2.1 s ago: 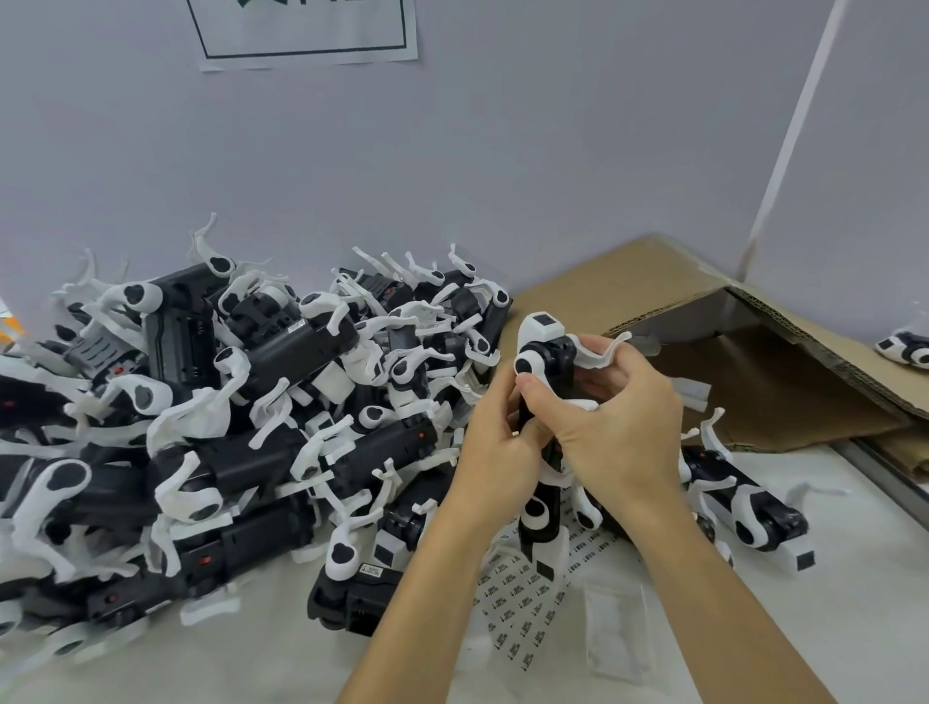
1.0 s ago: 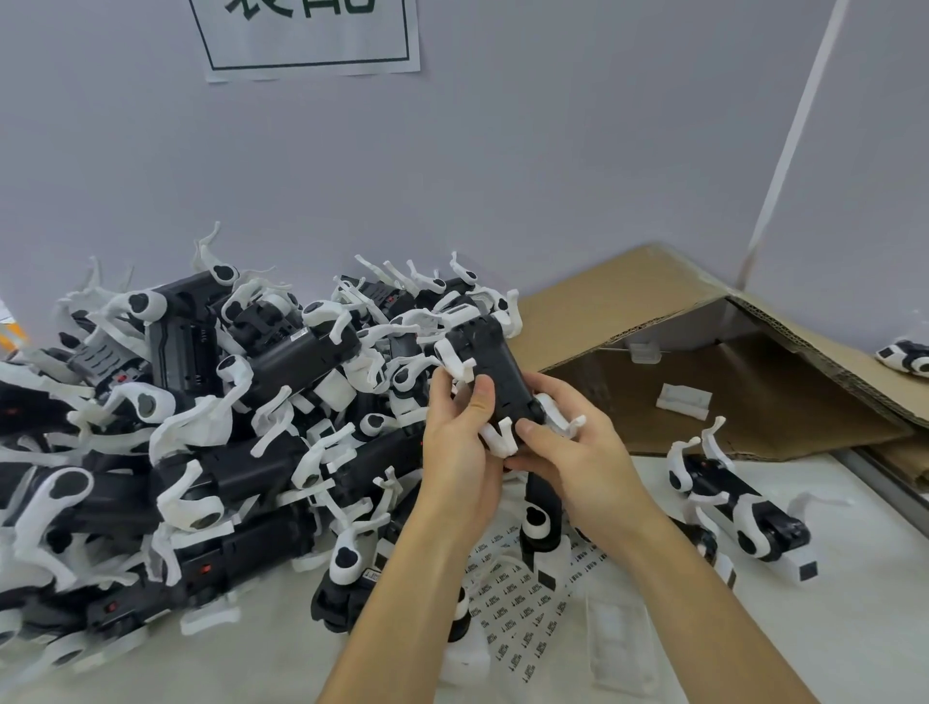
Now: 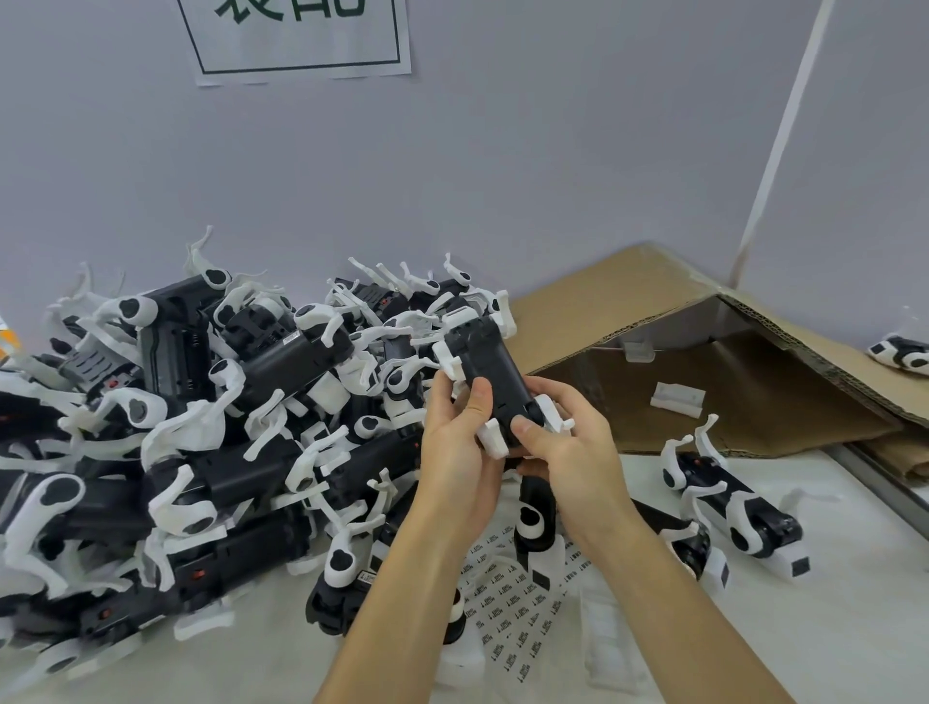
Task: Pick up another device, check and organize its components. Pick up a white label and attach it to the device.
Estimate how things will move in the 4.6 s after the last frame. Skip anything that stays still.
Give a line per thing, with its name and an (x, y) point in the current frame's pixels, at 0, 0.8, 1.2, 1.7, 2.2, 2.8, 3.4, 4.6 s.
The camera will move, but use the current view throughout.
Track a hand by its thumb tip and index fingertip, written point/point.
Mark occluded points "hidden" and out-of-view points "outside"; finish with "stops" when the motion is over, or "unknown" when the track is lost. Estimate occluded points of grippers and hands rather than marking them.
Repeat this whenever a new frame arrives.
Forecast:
black and white robot dog toy: (496, 377) (500, 380) (483, 374) (484, 389) (492, 394) (506, 395) (499, 382) (520, 375)
white label plate with grid pattern: (608, 642) (608, 642) (608, 642) (608, 642) (566, 627) (563, 385) (532, 410) (518, 403)
left hand: (485, 379)/(493, 356) (487, 364)/(521, 384) (483, 379)/(504, 377) (466, 384)/(496, 383) (475, 385)/(506, 385) (497, 390)/(520, 380) (511, 382)/(513, 362) (509, 381)/(526, 362)
right hand: (510, 421)/(510, 385) (533, 440)/(502, 368) (469, 442)/(498, 360) (595, 402)/(561, 421) (534, 635)/(586, 621) (559, 370)/(558, 336) (552, 383)/(554, 353) (539, 382)/(517, 376)

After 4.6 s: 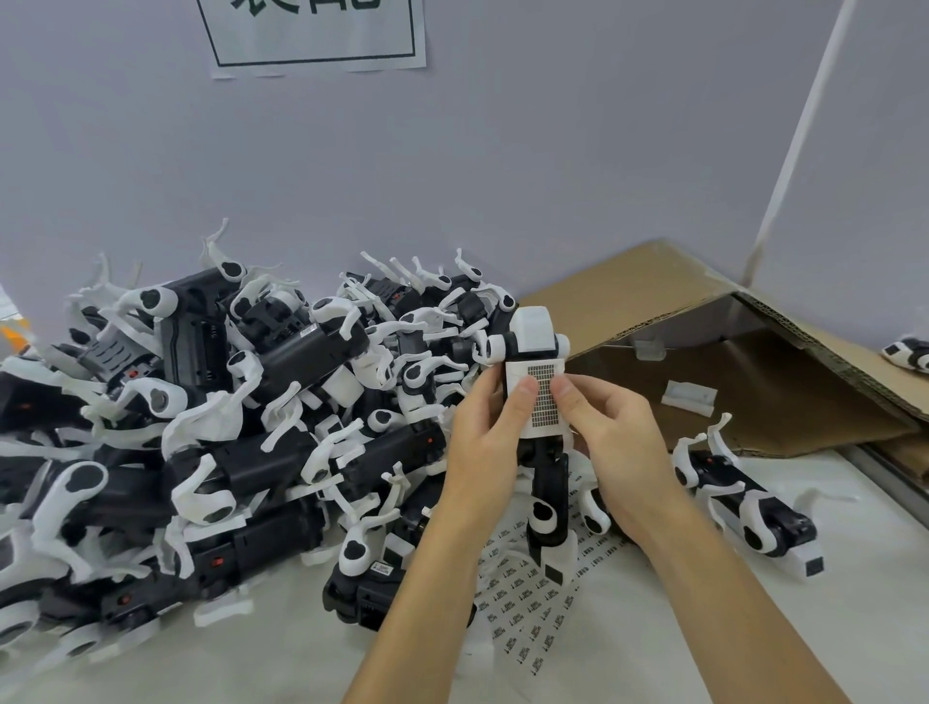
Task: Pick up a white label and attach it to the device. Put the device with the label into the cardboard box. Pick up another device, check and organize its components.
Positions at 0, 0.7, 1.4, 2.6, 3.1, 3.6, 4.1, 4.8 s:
black and white robot dog toy: (536, 370) (540, 375) (533, 373) (579, 309) (880, 321) hidden hidden hidden
left hand: (525, 376)/(542, 357) (522, 368)/(553, 376) (529, 387)/(546, 363) (453, 385)/(485, 371) (479, 397)/(507, 386) (490, 398)/(514, 394) (461, 351)/(470, 343) (493, 385)/(477, 385)
right hand: (554, 377)/(532, 371) (551, 374)/(516, 388) (547, 367)/(516, 369) (584, 301)/(569, 303) (560, 351)/(535, 349) (537, 413)/(501, 420) (530, 412)/(501, 415) (552, 414)/(524, 418)

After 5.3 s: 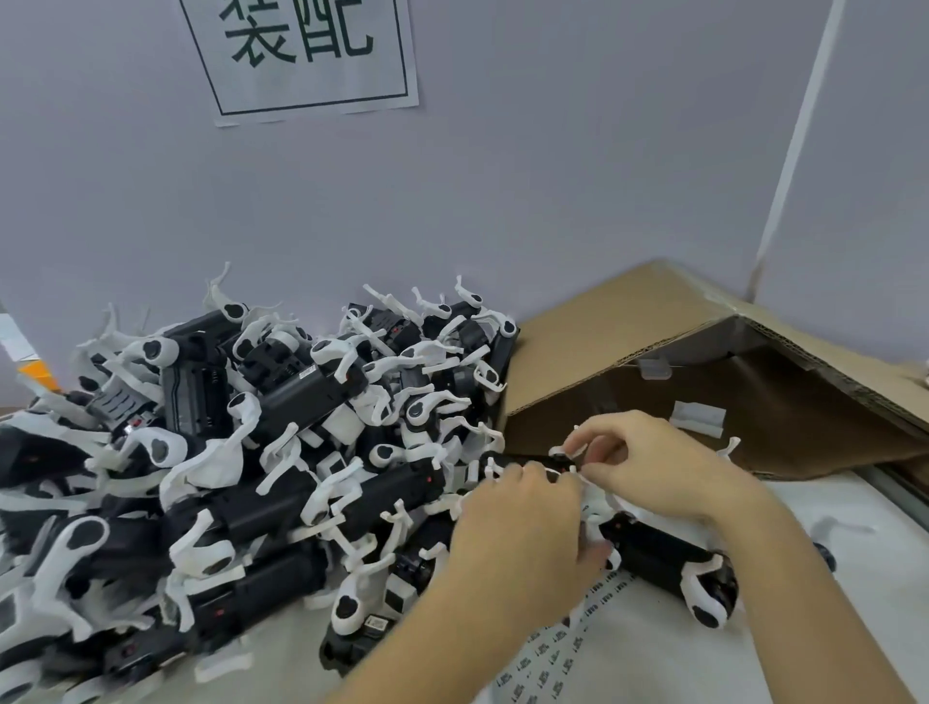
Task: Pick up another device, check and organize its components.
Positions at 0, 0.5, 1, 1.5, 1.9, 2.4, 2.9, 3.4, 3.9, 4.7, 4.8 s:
black and white robot dog toy: (660, 559) (681, 559) (680, 393) (562, 330) (444, 374) (497, 403) (522, 423) (542, 420) (494, 400) (455, 415) (453, 395)
left hand: (609, 528)/(565, 497) (577, 557)/(557, 504) (593, 480)/(566, 496) (590, 378)/(598, 386) (461, 370)/(482, 366) (513, 383)/(530, 387) (541, 419)/(558, 406) (560, 439)/(573, 426) (474, 382)/(512, 385) (459, 365)/(487, 379) (444, 363)/(492, 360)
right hand: (581, 465)/(558, 454) (635, 571)/(651, 544) (651, 413)/(654, 402) (575, 346)/(546, 346) (507, 454)/(495, 418) (497, 446)/(514, 421) (517, 441)/(518, 376) (521, 393)/(546, 353) (563, 369)/(561, 352) (600, 372)/(576, 371) (580, 397)/(556, 384)

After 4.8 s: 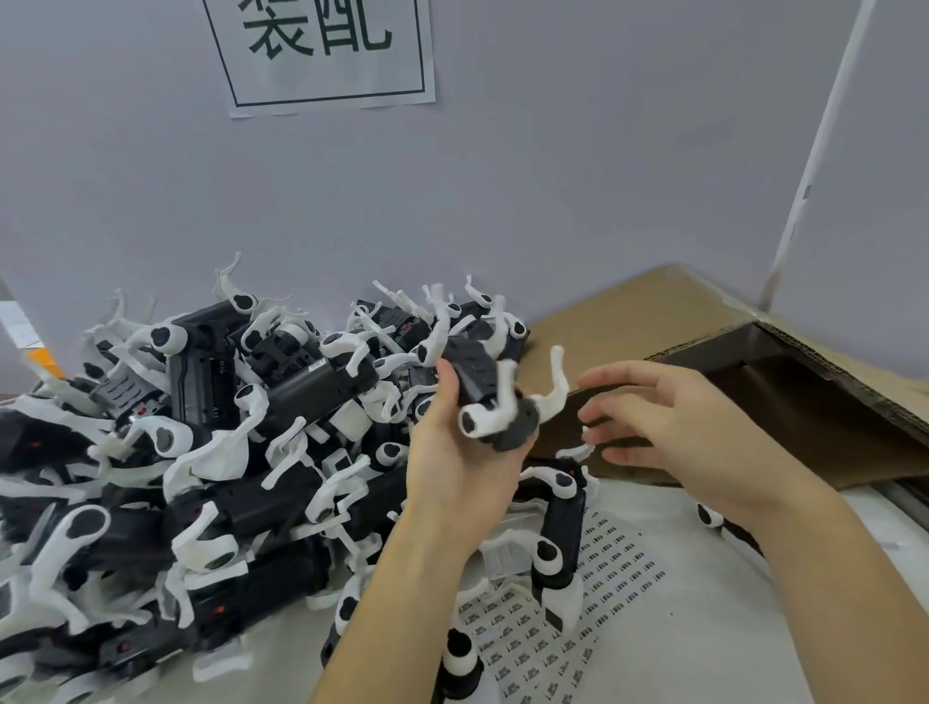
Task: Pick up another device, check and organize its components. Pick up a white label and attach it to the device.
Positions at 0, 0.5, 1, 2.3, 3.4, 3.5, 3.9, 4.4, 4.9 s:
black and white robot dog toy: (482, 386) (480, 383) (476, 386) (482, 382) (477, 382) (458, 378) (478, 388) (486, 396) (487, 402)
white label plate with grid pattern: (508, 556) (508, 556) (508, 556) (508, 556) (508, 556) (508, 556) (508, 556) (508, 556) (523, 523)
black and white robot dog toy: (559, 541) (559, 541) (559, 541) (559, 541) (559, 541) (559, 541) (563, 582) (558, 595) (563, 484)
left hand: (457, 360)/(506, 358) (454, 378)/(507, 367) (450, 381)/(502, 376) (454, 377)/(496, 367) (451, 367)/(495, 368) (438, 357)/(487, 360) (511, 367)/(498, 410) (511, 373)/(497, 418) (514, 380)/(503, 419)
right hand: (595, 400)/(571, 385) (511, 407)/(498, 398) (504, 406)/(498, 410) (513, 420)/(486, 397) (507, 412)/(477, 410) (532, 414)/(501, 420) (520, 495)/(516, 508) (512, 517)/(523, 530) (504, 549)/(509, 535)

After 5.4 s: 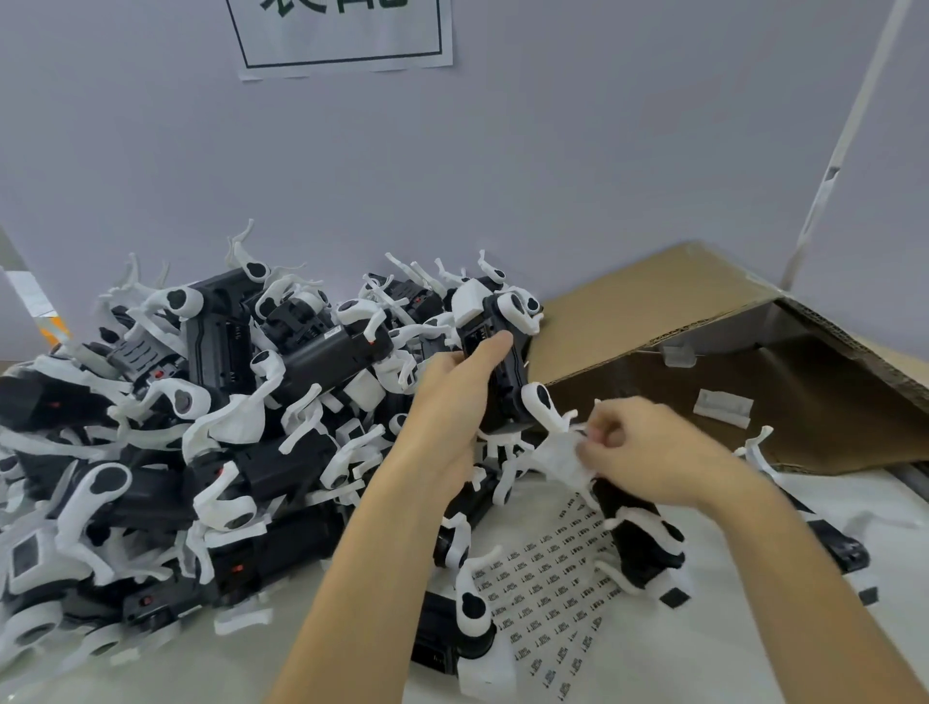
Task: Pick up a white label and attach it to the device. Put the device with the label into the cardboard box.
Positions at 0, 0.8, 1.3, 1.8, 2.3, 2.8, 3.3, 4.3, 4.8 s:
black and white robot dog toy: (496, 363) (516, 355) (535, 350) (562, 350) (559, 350) (559, 349) (554, 352) (605, 355) (571, 350)
white label plate with grid pattern: (560, 457) (541, 339) (567, 357) (581, 361) (578, 360) (573, 343) (572, 348) hidden hidden
left hand: (509, 333)/(511, 363) (523, 360)/(528, 353) (538, 338)/(522, 338) (546, 334)/(557, 339) (541, 342)/(550, 339) (550, 375)/(556, 343) (546, 373)/(553, 337) (520, 316)/(541, 315) (556, 376)/(576, 389)
right hand: (575, 440)/(585, 450) (551, 351)/(546, 337) (534, 375)/(548, 335) (579, 328)/(544, 338) (571, 338)/(544, 331) (570, 360)/(551, 336) (566, 361)/(546, 345) (612, 349)/(586, 351) (571, 350)/(547, 371)

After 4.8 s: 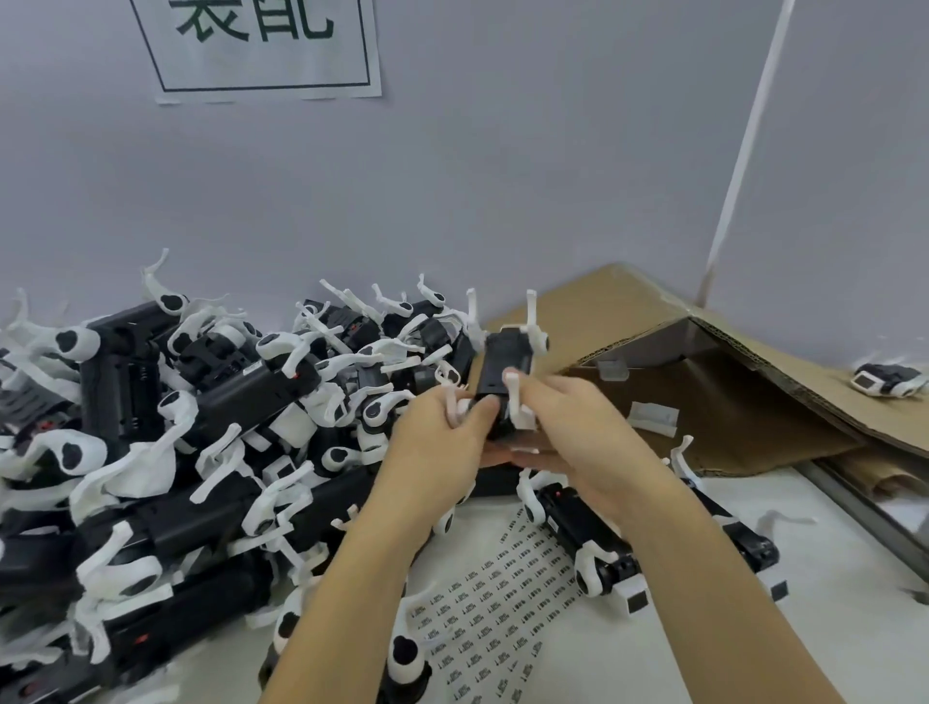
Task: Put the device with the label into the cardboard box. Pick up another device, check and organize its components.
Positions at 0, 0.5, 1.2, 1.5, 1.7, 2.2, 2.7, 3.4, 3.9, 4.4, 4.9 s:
black and white robot dog toy: (502, 375) (618, 247) hidden hidden hidden hidden hidden hidden hidden hidden hidden
black and white robot dog toy: (584, 533) (584, 533) (584, 533) (593, 536) (594, 536) (566, 439) (520, 350) (520, 408) (473, 372) (524, 390) (520, 399)
left hand: (489, 401)/(509, 413) (434, 352)/(425, 327) (435, 405)/(458, 400) (454, 409)/(477, 407) (464, 413)/(483, 411) (486, 430)/(498, 441) (476, 356)/(485, 370) (496, 371)/(470, 362) (475, 389)/(497, 384) (527, 430)/(542, 399) (511, 421)/(537, 401)
right hand: (502, 375)/(480, 397) (621, 246)/(628, 238) (538, 453)/(529, 453) (550, 509)/(594, 497) (543, 530)/(583, 505) (577, 436)/(547, 406) (534, 353)/(520, 340) (497, 420)/(491, 385) (463, 404)/(483, 347) (476, 376)/(518, 369) (471, 388)/(498, 328)

